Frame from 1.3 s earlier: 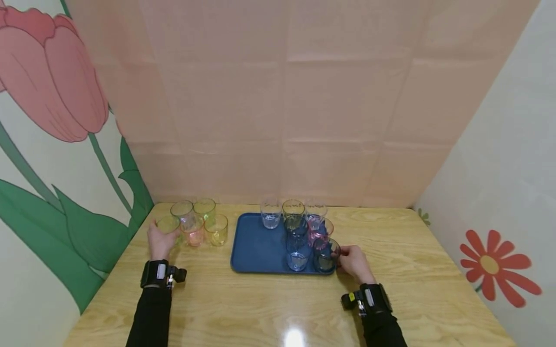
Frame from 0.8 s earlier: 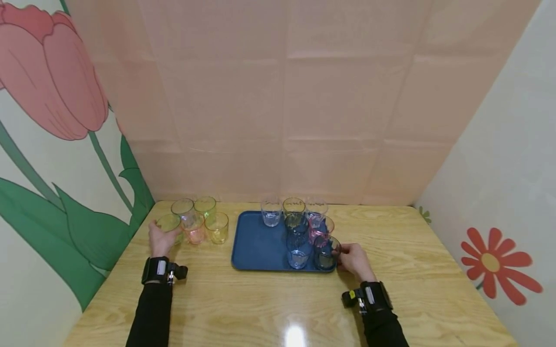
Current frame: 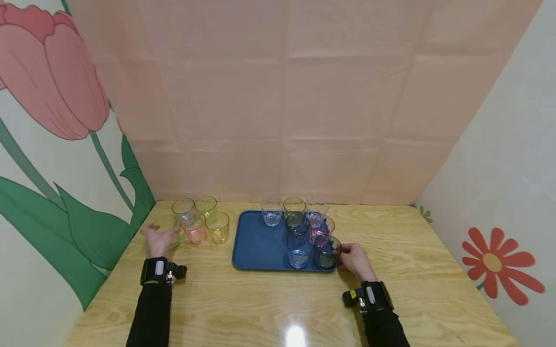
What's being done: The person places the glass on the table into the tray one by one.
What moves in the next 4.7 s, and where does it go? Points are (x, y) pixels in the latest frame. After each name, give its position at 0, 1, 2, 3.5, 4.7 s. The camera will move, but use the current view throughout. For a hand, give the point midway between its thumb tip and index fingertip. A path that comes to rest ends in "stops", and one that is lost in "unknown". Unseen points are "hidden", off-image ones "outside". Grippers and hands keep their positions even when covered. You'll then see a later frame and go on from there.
green glass: (169, 230) (171, 216) (205, 212) (254, 228) (271, 228)
left hand: (180, 226) (191, 207) (223, 204) (278, 222) (287, 225)

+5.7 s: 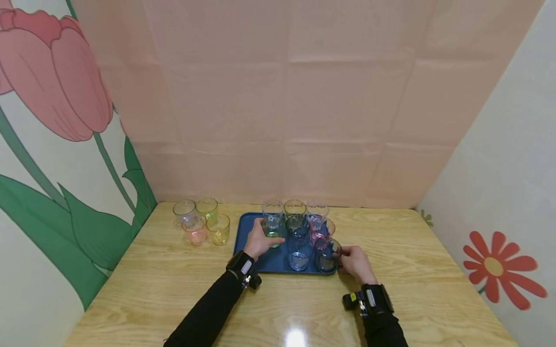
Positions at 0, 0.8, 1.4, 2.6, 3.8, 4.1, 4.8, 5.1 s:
left hand: (288, 228) (271, 226) (260, 221) (206, 217) (208, 225) (207, 226) (206, 220) (214, 217)

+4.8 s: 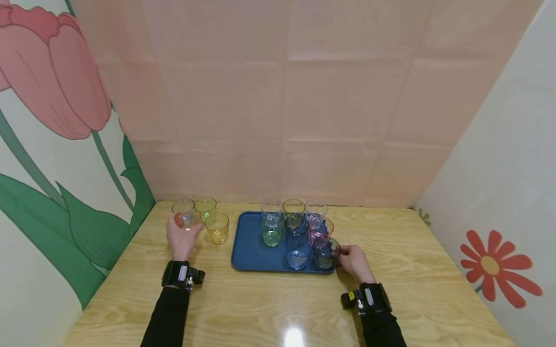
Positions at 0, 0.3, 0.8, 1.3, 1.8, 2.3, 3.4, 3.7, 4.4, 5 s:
pink glass: (189, 226) (194, 222) (205, 221) (221, 223) (239, 230) (254, 238) (270, 251) stops
left hand: (205, 219) (213, 216) (224, 215) (242, 218) (260, 225) (273, 235) (288, 249) (288, 251) (285, 241) (264, 221)

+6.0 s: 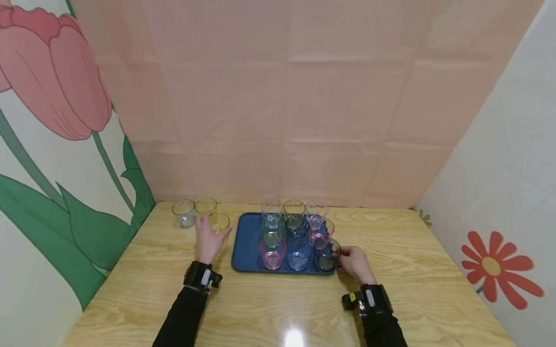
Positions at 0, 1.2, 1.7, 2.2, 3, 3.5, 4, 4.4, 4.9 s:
yellow glass: (218, 228) (218, 227) (222, 223) (227, 220) (241, 215) (247, 212) stops
left hand: (236, 219) (234, 220) (238, 216) (244, 211) (260, 205) (263, 206) (264, 207) (264, 208) (259, 212)

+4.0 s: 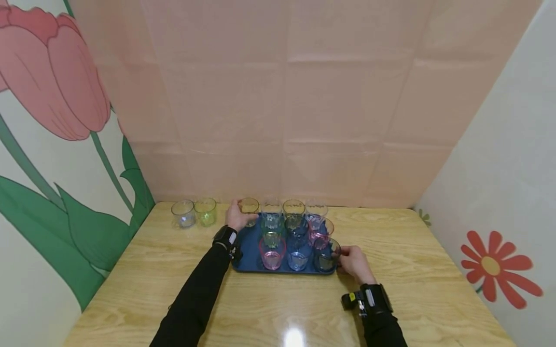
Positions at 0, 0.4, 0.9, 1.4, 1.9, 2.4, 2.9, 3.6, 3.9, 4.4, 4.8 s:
left hand: (264, 207) (264, 208) (258, 212) (247, 205) (229, 201) (206, 205) (198, 210) (196, 211) (197, 213) (198, 212) (202, 209)

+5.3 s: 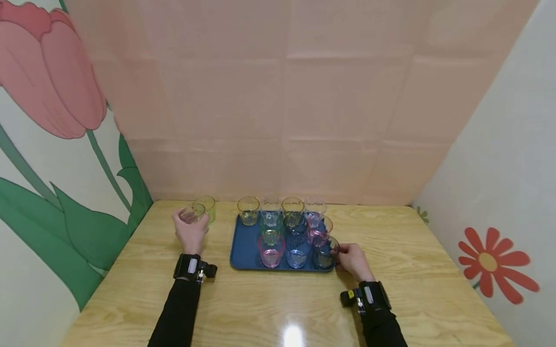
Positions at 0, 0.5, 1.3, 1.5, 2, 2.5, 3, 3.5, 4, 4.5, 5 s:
clear gray glass: (193, 217) (207, 220) (233, 226) (236, 226) (242, 228) (245, 229) stops
left hand: (212, 211) (225, 213) (252, 221) (255, 222) (259, 223) (259, 226) (258, 226) (258, 226) (249, 227) (236, 221) (218, 220)

